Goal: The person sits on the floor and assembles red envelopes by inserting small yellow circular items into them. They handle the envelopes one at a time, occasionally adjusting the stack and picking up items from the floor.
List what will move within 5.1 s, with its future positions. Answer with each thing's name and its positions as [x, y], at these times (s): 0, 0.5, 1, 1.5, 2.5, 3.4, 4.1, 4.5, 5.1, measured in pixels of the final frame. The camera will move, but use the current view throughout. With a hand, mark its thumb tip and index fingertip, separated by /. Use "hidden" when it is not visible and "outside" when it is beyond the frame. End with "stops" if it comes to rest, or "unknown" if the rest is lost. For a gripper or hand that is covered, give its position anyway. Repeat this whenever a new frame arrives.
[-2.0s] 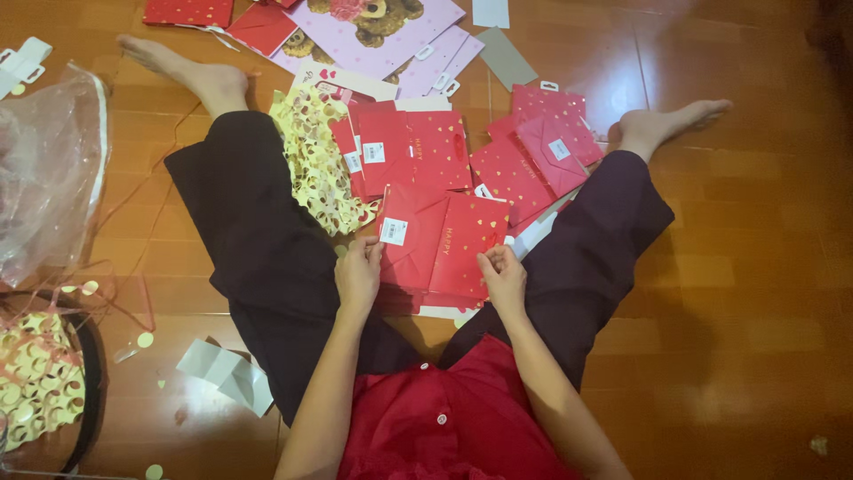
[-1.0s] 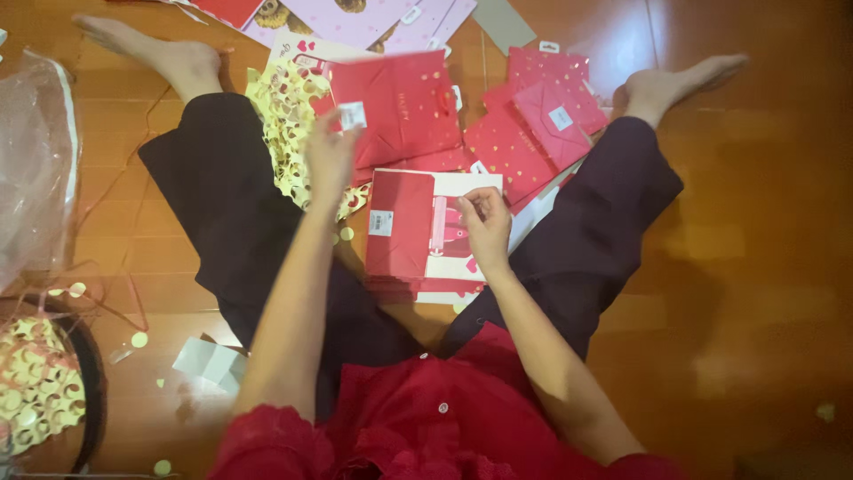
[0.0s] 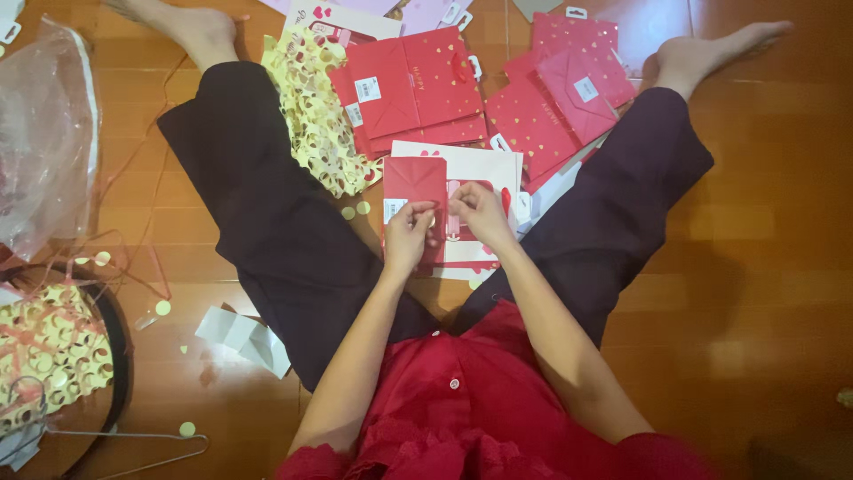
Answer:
bunch of small yellow paper circles: [432, 221] [435, 211] [413, 215] [437, 220] [451, 224] hidden [444, 236] stops
left hand: [430, 214]/[433, 206] [433, 209]/[437, 205] [397, 196]/[407, 194] [416, 201]/[426, 199] [446, 221]/[460, 225] [442, 226]/[448, 232] [437, 225]/[445, 230] stops
right hand: [451, 203]/[453, 202] [445, 211]/[448, 205] [437, 231]/[439, 211] [440, 237]/[439, 212] [454, 228]/[456, 208] [445, 243]/[439, 212] [447, 202]/[451, 197] [444, 208]/[452, 196] [445, 200]/[446, 190]

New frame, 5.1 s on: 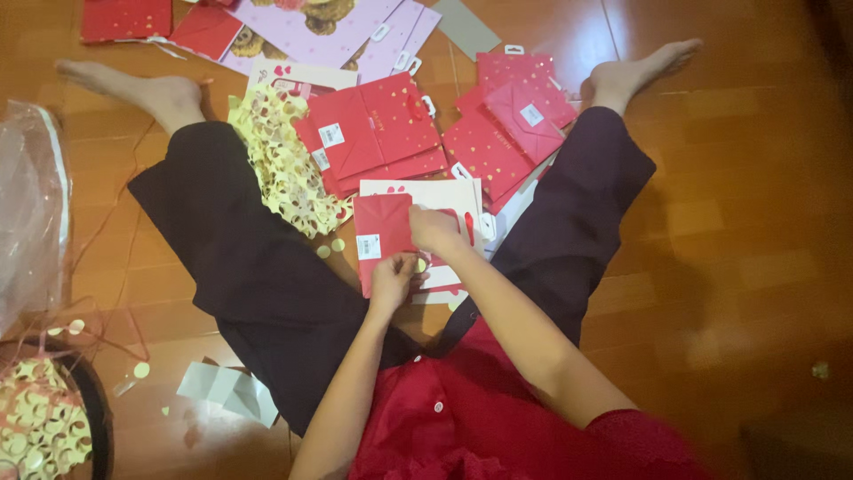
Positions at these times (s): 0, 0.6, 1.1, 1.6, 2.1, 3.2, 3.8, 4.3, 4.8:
white and red gift bag with pink backpack print: [418, 235] [420, 239] [418, 239] [423, 239] [423, 232] [423, 238] [408, 160] [352, 113] [352, 113]
bunch of small yellow paper circles: [420, 265] [422, 264] [419, 265] [417, 263] [356, 251] hidden [347, 235] [355, 241] [346, 245]
left hand: [412, 257]/[419, 262] [413, 256]/[421, 261] [411, 257]/[419, 261] [410, 257]/[417, 261] [352, 246]/[356, 243] [361, 251]/[367, 245] [344, 229]/[349, 222] [348, 240]/[353, 233] [341, 241]/[346, 231]
right hand: [420, 230]/[420, 221] [418, 234]/[423, 222] [422, 249]/[421, 237] [423, 264]/[425, 254] [463, 262]/[463, 255] [473, 235]/[488, 212] [479, 132]/[492, 127] [460, 156]/[467, 135] [455, 281]/[450, 247]

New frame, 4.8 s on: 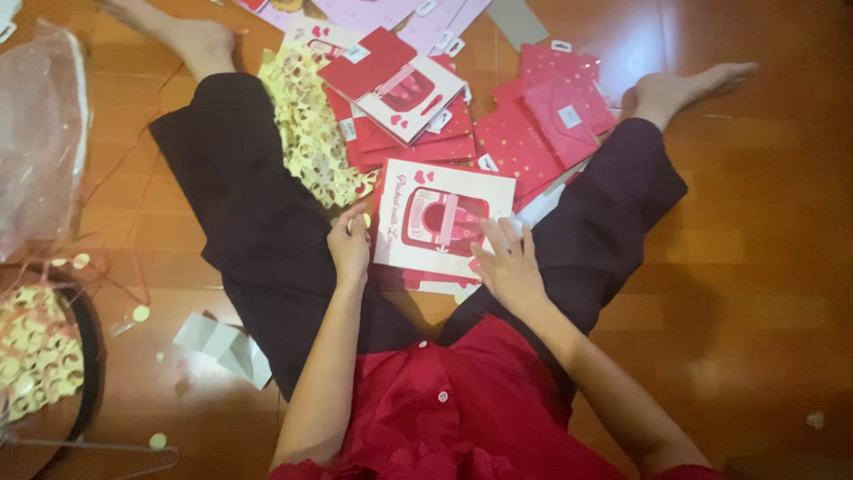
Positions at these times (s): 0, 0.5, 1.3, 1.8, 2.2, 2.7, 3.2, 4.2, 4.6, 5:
bunch of small yellow paper circles: [364, 220] [361, 219] [370, 216] [402, 230] hidden hidden hidden [424, 246] [424, 254] [423, 256]
left hand: [359, 214]/[366, 206] [356, 215]/[363, 205] [364, 211]/[370, 204] [394, 218]/[403, 210] [350, 198]/[345, 204] [356, 216]/[346, 214] [358, 219]/[344, 218] [422, 237]/[428, 235] [425, 243]/[431, 241] [427, 243]/[431, 241]
right hand: [472, 269]/[472, 234] [499, 263]/[482, 245] [464, 237]/[476, 189] [462, 270]/[466, 252] [470, 264]/[468, 256] [466, 264]/[463, 257] [468, 262]/[464, 255] [435, 240]/[434, 235] stops

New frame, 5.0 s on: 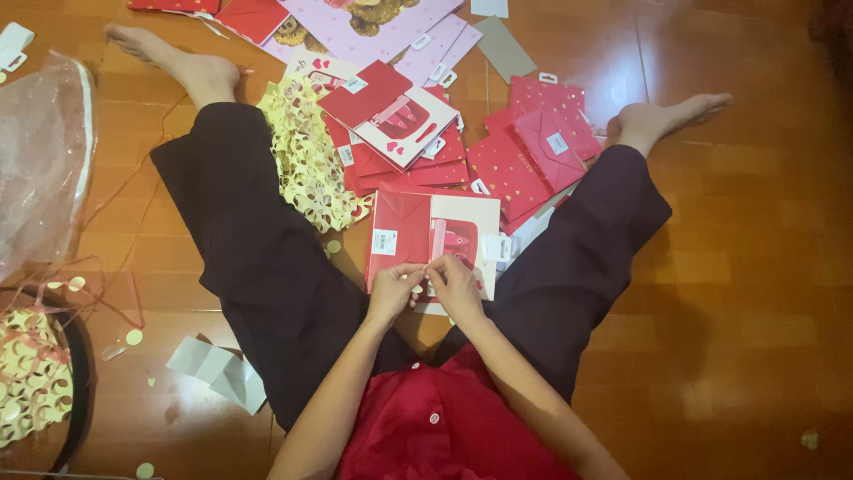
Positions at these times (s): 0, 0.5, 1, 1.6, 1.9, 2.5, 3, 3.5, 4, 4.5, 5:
white and red gift bag with pink backpack print: [433, 243] [433, 243] [436, 249] [437, 251] [437, 250] [434, 251] [435, 248] [438, 248] [456, 212] [419, 143] [425, 139]
bunch of small yellow paper circles: [418, 285] [417, 281] [426, 287] [427, 288] [426, 286] [391, 262] [390, 270] [375, 269] [369, 271] [367, 264] [379, 271]
left hand: [422, 273]/[426, 271] [418, 268]/[423, 272] [423, 281]/[420, 264] [425, 281]/[422, 264] [422, 281]/[422, 265] [386, 259]/[389, 247] [385, 259]/[394, 252] [366, 253]/[374, 246] [354, 254]/[361, 237] [331, 250]/[364, 232] [360, 257]/[372, 232]
right hand: [429, 271]/[434, 269] [432, 274]/[435, 269] [430, 250]/[432, 245] [430, 249]/[448, 231] [445, 254]/[451, 247] [444, 299]/[448, 262] [451, 306]/[443, 270] [461, 299]/[450, 282] [518, 218]/[501, 208] [433, 196]/[428, 188] [385, 273]/[392, 263]

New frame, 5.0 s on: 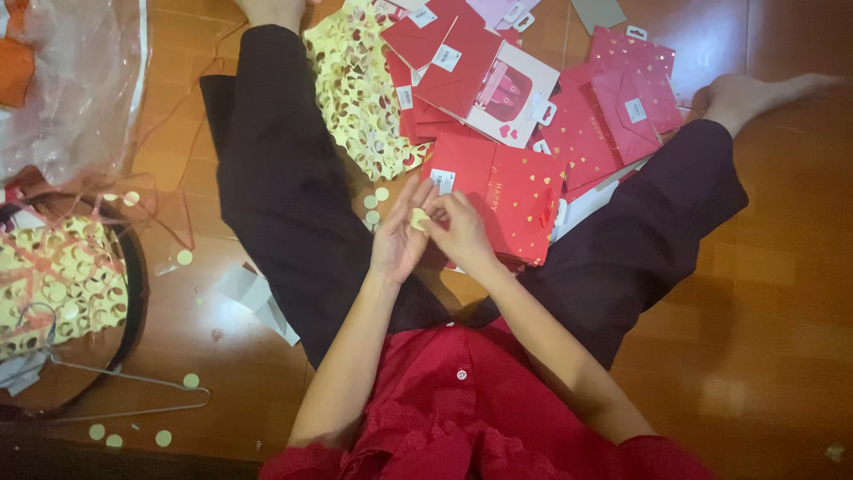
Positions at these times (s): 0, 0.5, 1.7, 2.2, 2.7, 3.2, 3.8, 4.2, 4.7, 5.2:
bunch of small yellow paper circles: [420, 219] [424, 225] [374, 221] [375, 225] [376, 229] [369, 228] [361, 236] stops
left hand: [402, 201]/[417, 176] [415, 206]/[436, 198] [415, 251]/[415, 242] [422, 252]/[424, 249] [406, 255]/[386, 247] [404, 246]/[377, 244] [403, 240]/[376, 235] [402, 243]/[376, 239] [406, 246]/[376, 242] [405, 248]/[379, 248]
right hand: [425, 221]/[433, 212] [435, 226]/[438, 220] [380, 213]/[366, 189] [366, 248]/[352, 241] [393, 213]/[389, 198] [371, 238]/[370, 212] [377, 238]/[363, 224] [378, 237]/[364, 224] [379, 237]/[360, 221] [373, 226]/[356, 218]

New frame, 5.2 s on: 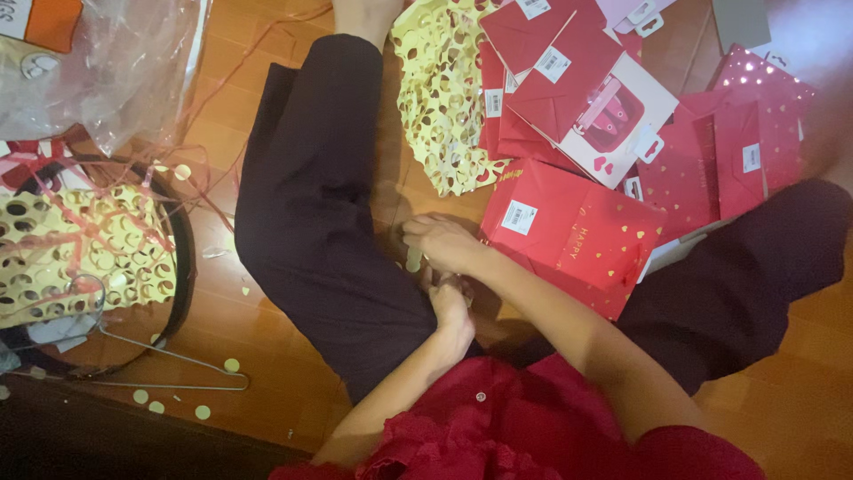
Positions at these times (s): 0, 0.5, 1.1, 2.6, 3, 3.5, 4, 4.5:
bunch of small yellow paper circles: [413, 257] [413, 254] [425, 254] [434, 258] [429, 264] [429, 273] [423, 263] [442, 268]
left hand: [454, 274]/[425, 264] [453, 275]/[416, 265] [453, 271]/[420, 251] [460, 288]/[438, 268] [460, 282]/[445, 262] [454, 280]/[444, 265] [443, 261]/[445, 257] [459, 259]/[455, 245]
right hand: [425, 251]/[408, 239] [425, 251]/[417, 235] [436, 255]/[428, 238] [436, 256]/[432, 243] [439, 267]/[438, 257] [434, 271]/[436, 261] [430, 269]/[433, 254] [443, 261]/[448, 258]

